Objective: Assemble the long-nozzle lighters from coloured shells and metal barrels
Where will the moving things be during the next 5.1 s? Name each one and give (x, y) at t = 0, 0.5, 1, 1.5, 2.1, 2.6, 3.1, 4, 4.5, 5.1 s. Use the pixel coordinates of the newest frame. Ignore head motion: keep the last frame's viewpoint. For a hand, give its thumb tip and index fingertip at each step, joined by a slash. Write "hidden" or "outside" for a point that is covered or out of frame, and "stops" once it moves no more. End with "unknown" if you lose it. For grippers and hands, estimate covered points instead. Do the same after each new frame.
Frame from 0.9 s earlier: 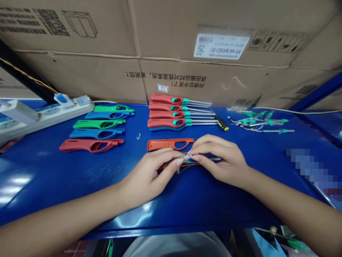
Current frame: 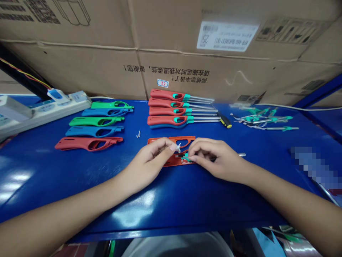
small clear gas tank with white valve: (173, 148) (172, 153) (173, 154) (173, 154) stops
left hand: (179, 146)/(179, 153) (183, 152)/(183, 160) (184, 154)/(188, 158) (185, 154)/(188, 158) (186, 155)/(188, 163) (186, 155)/(189, 162) (186, 157)/(186, 162) (187, 157)/(189, 163) (186, 155)/(189, 160) (188, 158)/(190, 162)
right hand: (191, 159)/(192, 161) (190, 155)/(190, 156) (191, 156)/(190, 157) (191, 155)/(190, 158) (189, 156)/(189, 158) (188, 156)/(189, 159) (190, 152)/(192, 153) (190, 153)/(191, 157) (191, 150)/(188, 153) (191, 152)/(191, 157)

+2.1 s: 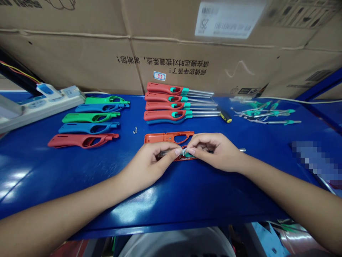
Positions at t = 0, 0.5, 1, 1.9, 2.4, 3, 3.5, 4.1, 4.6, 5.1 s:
left hand: (183, 151)/(186, 159) (183, 150)/(187, 158) (183, 153)/(184, 158) (184, 153)/(187, 159) (183, 151)/(187, 156) (185, 154)/(188, 158) (186, 154)/(187, 161) (176, 155)/(176, 156) (172, 158)/(175, 155) (172, 158)/(179, 156)
right hand: (187, 152)/(187, 154) (186, 151)/(187, 155) (188, 147)/(189, 149) (188, 148)/(189, 153) (189, 145)/(185, 148) (189, 148)/(189, 152) (188, 149)/(189, 155) (191, 141)/(186, 141) stops

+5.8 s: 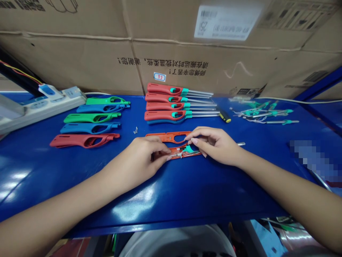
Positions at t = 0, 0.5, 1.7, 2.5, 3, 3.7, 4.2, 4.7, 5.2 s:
left hand: (169, 157)/(175, 156) (167, 156)/(170, 158) (176, 155)/(177, 154) (171, 155)/(175, 153) (171, 156)/(176, 157) (172, 156)/(176, 156) (170, 154)/(173, 156) (171, 156)/(171, 156) (173, 156)/(172, 147)
right hand: (191, 141)/(185, 142) (191, 142)/(185, 145) (188, 157)/(186, 150) (192, 146)/(185, 141) (190, 152)/(182, 153) (190, 160)/(182, 158) (192, 157)/(182, 152) (189, 164)/(176, 153) (192, 159)/(176, 147)

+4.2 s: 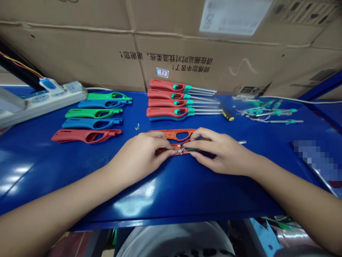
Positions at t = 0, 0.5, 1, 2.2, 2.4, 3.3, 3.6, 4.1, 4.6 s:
left hand: (172, 151)/(175, 153) (173, 153)/(173, 153) (175, 152)/(174, 144) (176, 156)/(192, 152) stops
right hand: (195, 154)/(185, 149) (191, 161)/(178, 150) (194, 157)/(178, 144) (200, 151)/(200, 152) (200, 150)/(199, 151) (203, 150)/(201, 153) (206, 154)/(199, 155) (206, 160)/(195, 156) (205, 160)/(197, 157)

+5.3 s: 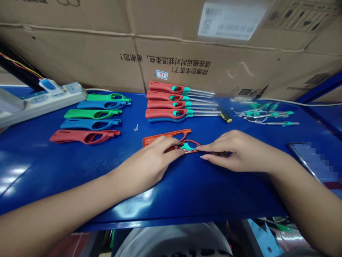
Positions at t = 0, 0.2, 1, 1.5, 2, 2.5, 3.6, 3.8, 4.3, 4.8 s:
right hand: (205, 159)/(193, 155) (204, 159)/(194, 156) (203, 164)/(193, 158) (197, 151)/(196, 154) (197, 149)/(196, 151) (197, 148)/(195, 151) (198, 151)/(195, 155) (197, 151)/(195, 155) (196, 151)/(195, 155) (201, 150)/(198, 155)

